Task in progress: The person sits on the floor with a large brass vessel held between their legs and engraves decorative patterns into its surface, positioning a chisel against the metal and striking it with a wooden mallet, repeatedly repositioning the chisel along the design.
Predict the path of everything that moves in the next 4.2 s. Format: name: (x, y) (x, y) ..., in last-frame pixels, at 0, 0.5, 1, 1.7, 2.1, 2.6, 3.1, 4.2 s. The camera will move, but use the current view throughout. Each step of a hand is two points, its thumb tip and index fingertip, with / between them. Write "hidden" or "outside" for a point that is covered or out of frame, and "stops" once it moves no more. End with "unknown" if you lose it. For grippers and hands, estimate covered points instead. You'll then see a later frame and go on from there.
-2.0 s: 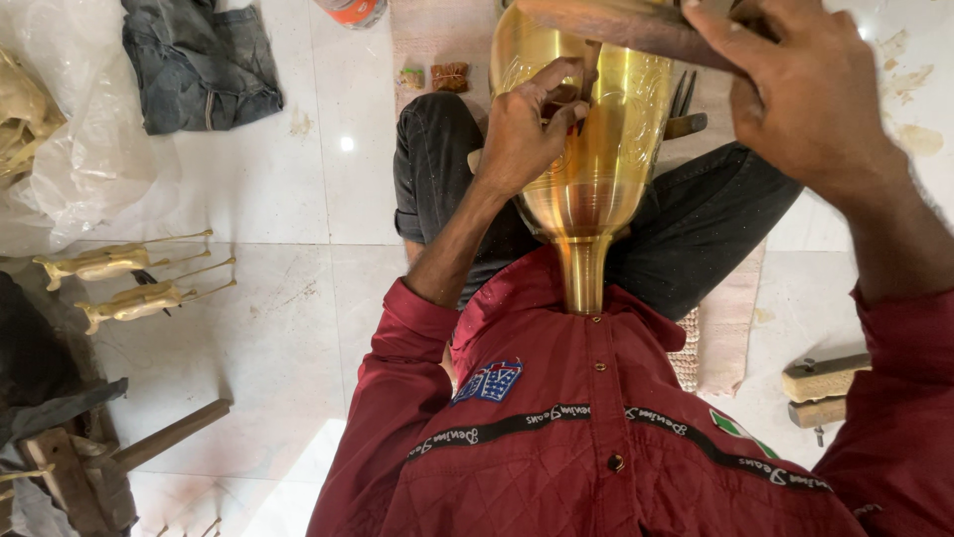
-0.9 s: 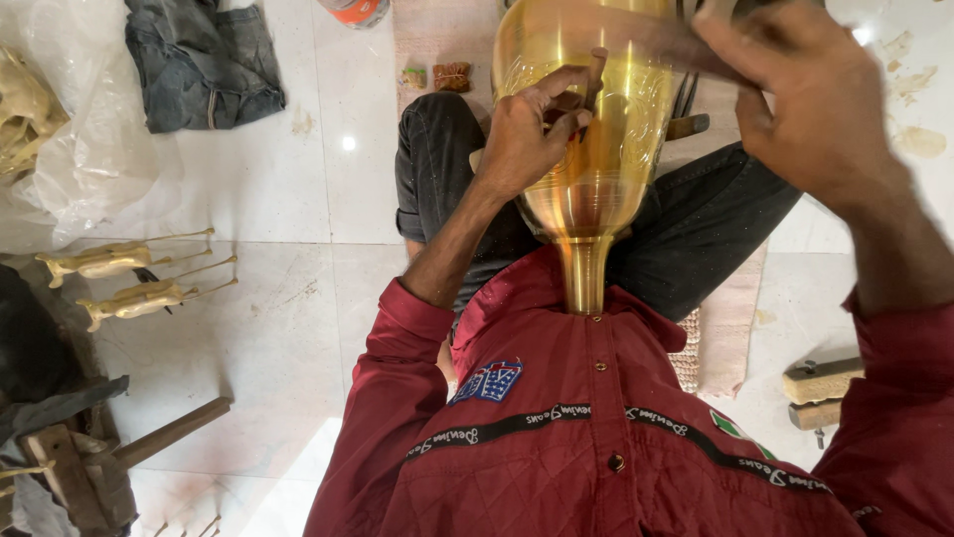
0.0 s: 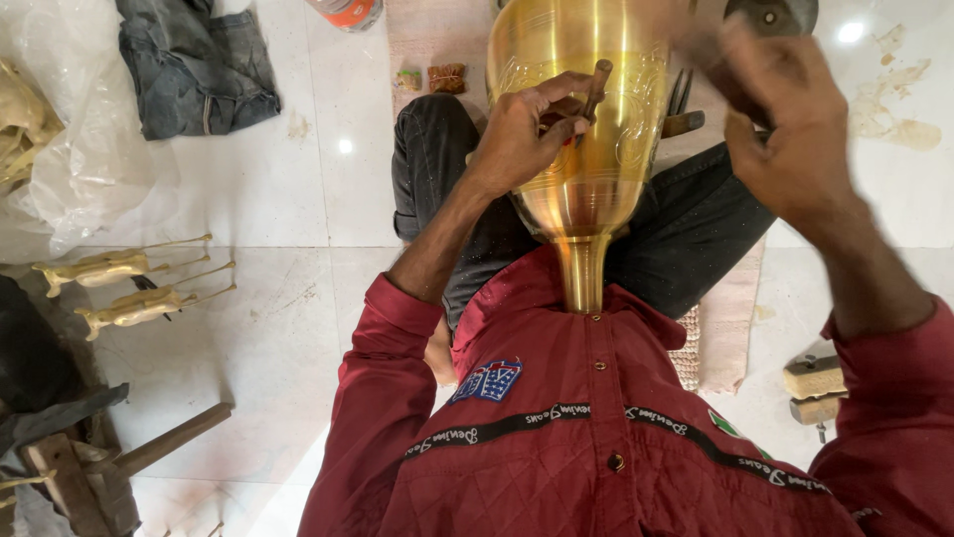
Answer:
small metal chisel: (593, 95) (595, 103) (595, 106) (596, 115) (596, 129) (600, 137) (595, 150) hidden
wooden mallet stick: (713, 63) (665, 67) (675, 73) (672, 95) (718, 116) (676, 135) (665, 143) (672, 171)
left hand: (582, 122)/(593, 78) (580, 127)/(593, 84) (580, 129)/(595, 86) (574, 133)/(600, 96) (572, 142)/(604, 103) (576, 152)/(609, 118) (583, 164)/(614, 136) (575, 144)/(585, 144)
right hand: (735, 111)/(731, 39) (737, 124)/(729, 62) (733, 137)/(735, 70) (722, 165)/(730, 102) (718, 180)/(739, 113) (718, 199)/(736, 139) (715, 211)/(739, 155) (695, 244)/(719, 192)

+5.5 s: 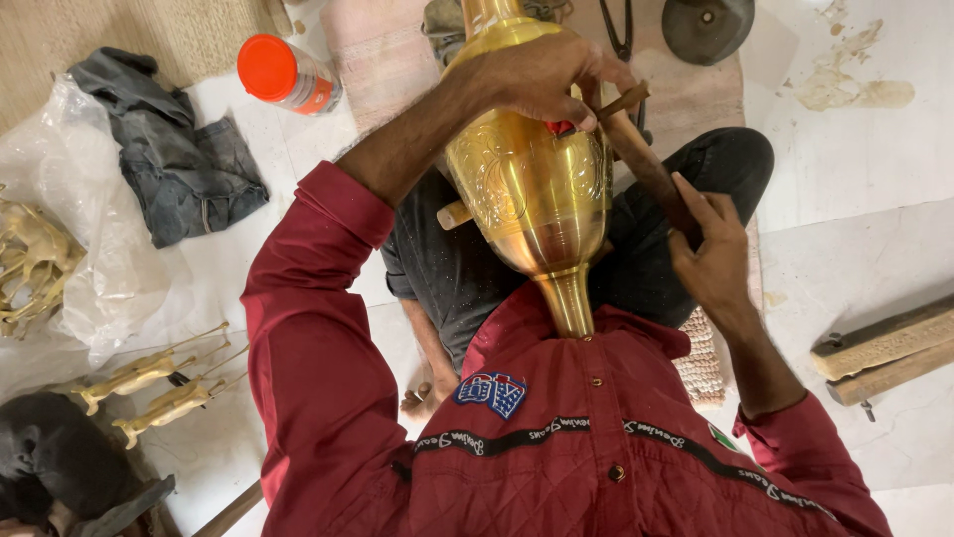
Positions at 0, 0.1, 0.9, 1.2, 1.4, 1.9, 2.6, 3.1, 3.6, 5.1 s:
small metal chisel: (614, 107) (615, 107) (593, 89) (581, 83) (579, 82) (569, 81) (553, 87) (544, 99) (537, 110) (555, 108)
wooden mallet stick: (647, 167) (656, 169) (687, 70) (701, 49) (695, 44) (705, 29) (694, 15) (655, 21) (587, 45) (624, 49)
left hand: (589, 126)/(635, 86) (588, 126)/(633, 87) (583, 105)/(607, 65) (574, 100)/(591, 57) (572, 96)/(584, 45) (570, 99)/(577, 51) (557, 103)/(554, 66) (549, 117)/(535, 80) (544, 129)/(523, 95) (560, 127)/(546, 87)
right hand: (677, 234)/(682, 177) (682, 230)/(691, 172) (713, 127)/(730, 57) (716, 98)/(714, 24) (708, 84)/(699, 15) (711, 62)/(685, 6) (714, 48)/(694, 3) (712, 48)/(673, 21) (697, 56)/(643, 26) (738, 68)/(691, 29)

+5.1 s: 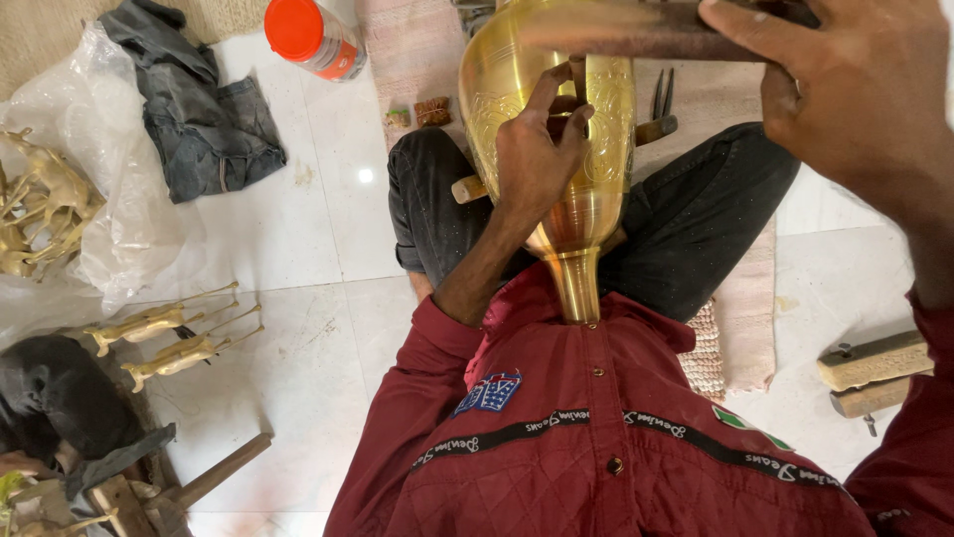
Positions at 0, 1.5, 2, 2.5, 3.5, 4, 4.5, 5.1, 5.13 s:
small metal chisel: (580, 92) (618, 98) (622, 102) (625, 106) (627, 131) (631, 147) (628, 163) (620, 102) (611, 96)
wooden mallet stick: (656, 31) (751, 81) (716, 103) (708, 106) (737, 136) (753, 156) (760, 182) (670, 165) (652, 170)
left hand: (582, 112)/(572, 69) (607, 112)/(625, 67) (610, 118)/(634, 75) (610, 124)/(635, 80) (611, 140)/(647, 109) (610, 151)/(650, 135) (605, 171)/(640, 165) (612, 119)/(638, 76) (604, 116)/(625, 68)
right hand: (772, 59)/(728, 14) (745, 147)/(757, 79) (738, 162)/(757, 99) (731, 174)/(750, 109) (710, 215)/(756, 158) (693, 232)/(743, 187) (677, 242)/(731, 206) (665, 240)/(693, 185) (662, 240)/(685, 183)

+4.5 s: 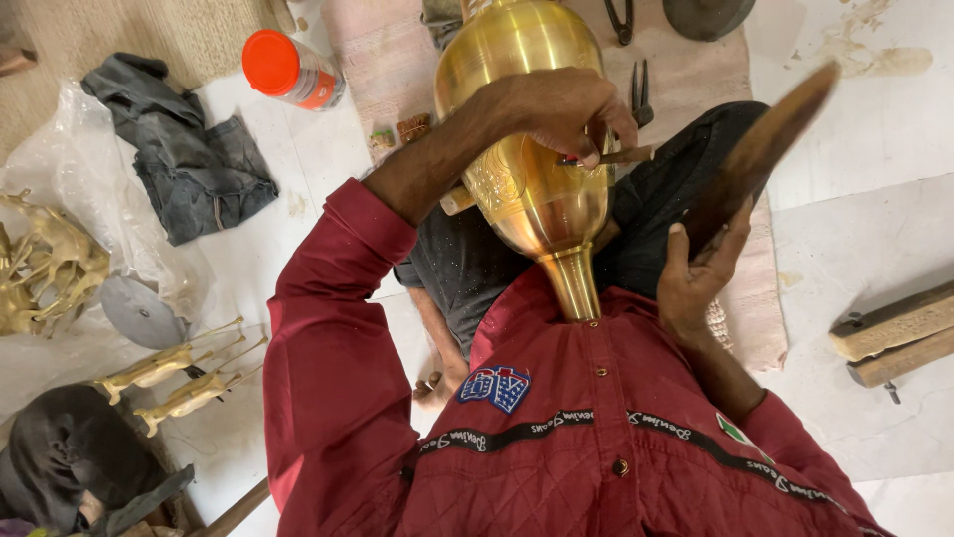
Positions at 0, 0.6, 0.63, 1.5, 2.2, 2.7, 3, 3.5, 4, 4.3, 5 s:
small metal chisel: (614, 157) (599, 98) (589, 93) (548, 118) (566, 116) (573, 117) (579, 119) (588, 125) (592, 134) (594, 139) (597, 145)
wooden mallet stick: (748, 161) (656, 154) (639, 161) (624, 92) (626, 64) (645, 77) (693, 80) (718, 91) (664, 128) (678, 137) (723, 124)
left hand: (592, 167)/(626, 157) (593, 116)/(613, 71) (584, 113)/(599, 64) (553, 140)/(536, 90) (559, 138)/(562, 87) (565, 135)/(577, 86) (565, 137)/(588, 95) (573, 141)/(598, 98) (568, 144)/(604, 106) (575, 154)/(609, 115) (581, 160)/(610, 121)
right hand: (673, 229)/(722, 188) (660, 229)/(681, 171) (658, 229)/(673, 170) (703, 119)/(677, 83) (703, 109)/(680, 45) (706, 128)/(700, 63) (712, 146)/(712, 89) (707, 166)/(723, 97) (705, 190)/(724, 131) (698, 202)/(728, 136) (700, 215)/(746, 157)

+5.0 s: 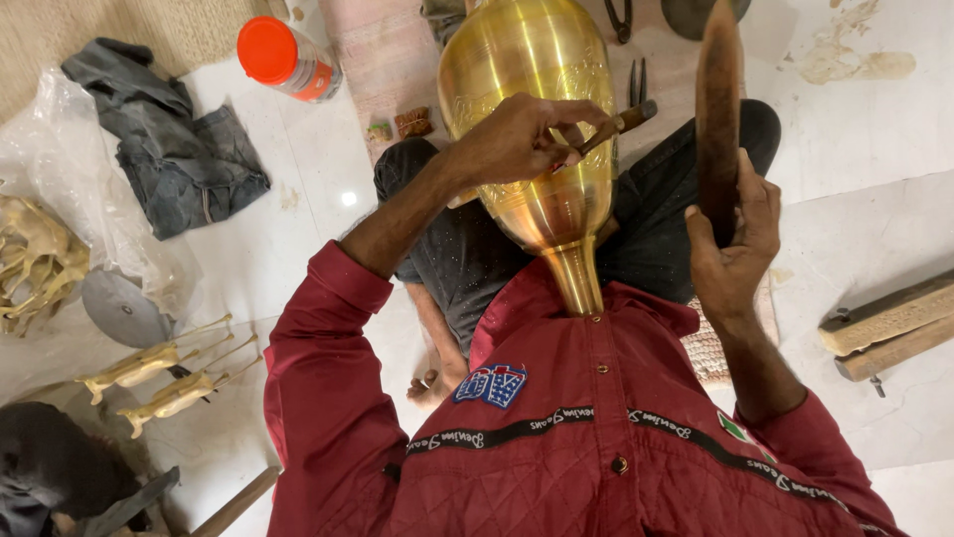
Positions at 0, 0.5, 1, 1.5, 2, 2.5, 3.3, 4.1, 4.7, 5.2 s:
small metal chisel: (595, 142) (597, 140) (595, 151) (595, 159) (590, 170) (591, 175) (584, 185) (534, 111) (492, 47) (567, 69)
wooden mallet stick: (718, 122) (669, 138) (699, 147) (722, 163) (735, 172) (670, 191) (668, 184) (631, 205) (653, 173) (644, 127)
left hand: (579, 157)/(608, 118) (581, 158)/(613, 122) (567, 156)/(619, 130) (574, 164)/(618, 143) (566, 166)/(613, 150) (569, 172)/(611, 154) (559, 180)/(602, 165) (547, 190)/(560, 190) (501, 65)/(500, 35) (562, 86)/(578, 31)
right hand: (695, 212)/(741, 154) (688, 210)/(720, 153) (692, 220)/(732, 162) (682, 233)/(721, 179) (675, 237)/(712, 190) (679, 240)/(718, 198) (679, 244)/(716, 209) (682, 255)/(693, 223) (666, 244)/(684, 183) (673, 191)/(675, 130)

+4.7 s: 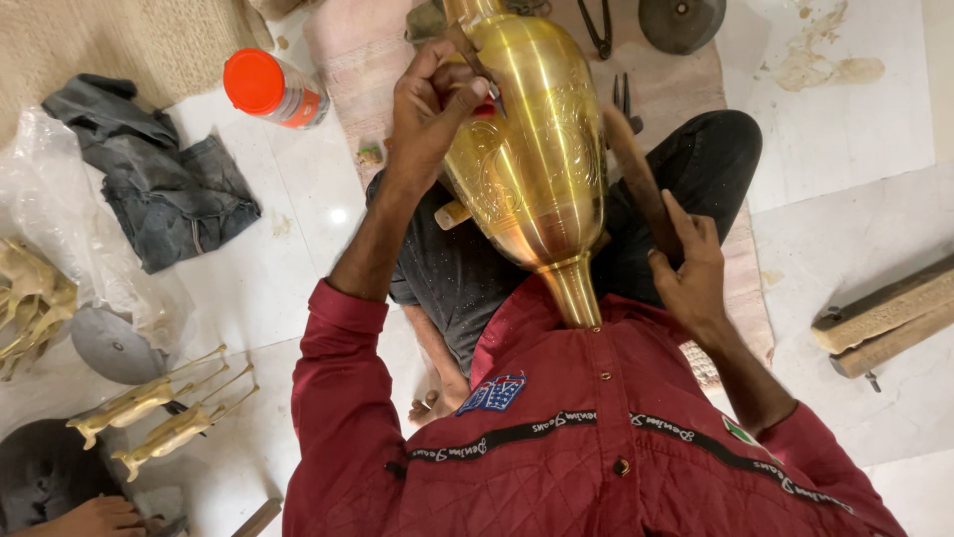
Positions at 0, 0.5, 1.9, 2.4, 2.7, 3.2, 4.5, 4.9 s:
small metal chisel: (477, 69) (551, 86) (537, 84) (521, 85) (514, 93) (513, 100) (514, 141) (514, 127)
wooden mallet stick: (641, 182) (629, 138) (671, 34) (659, 18) (576, 29) (563, 37) (547, 79) (543, 58)
left hand: (487, 85)/(484, 57) (547, 102)/(559, 49) (534, 99)/(543, 59) (525, 105)/(522, 62) (518, 111)/(508, 69) (517, 116)/(502, 76) (525, 139)/(492, 115) (523, 136)/(496, 105)
right hand: (658, 251)/(672, 190) (661, 199)/(660, 140) (679, 64)/(662, 4) (670, 43)/(650, 16) (666, 43)/(627, 10) (652, 43)/(613, 5) (622, 67)/(572, 58) (657, 70)/(596, 38)

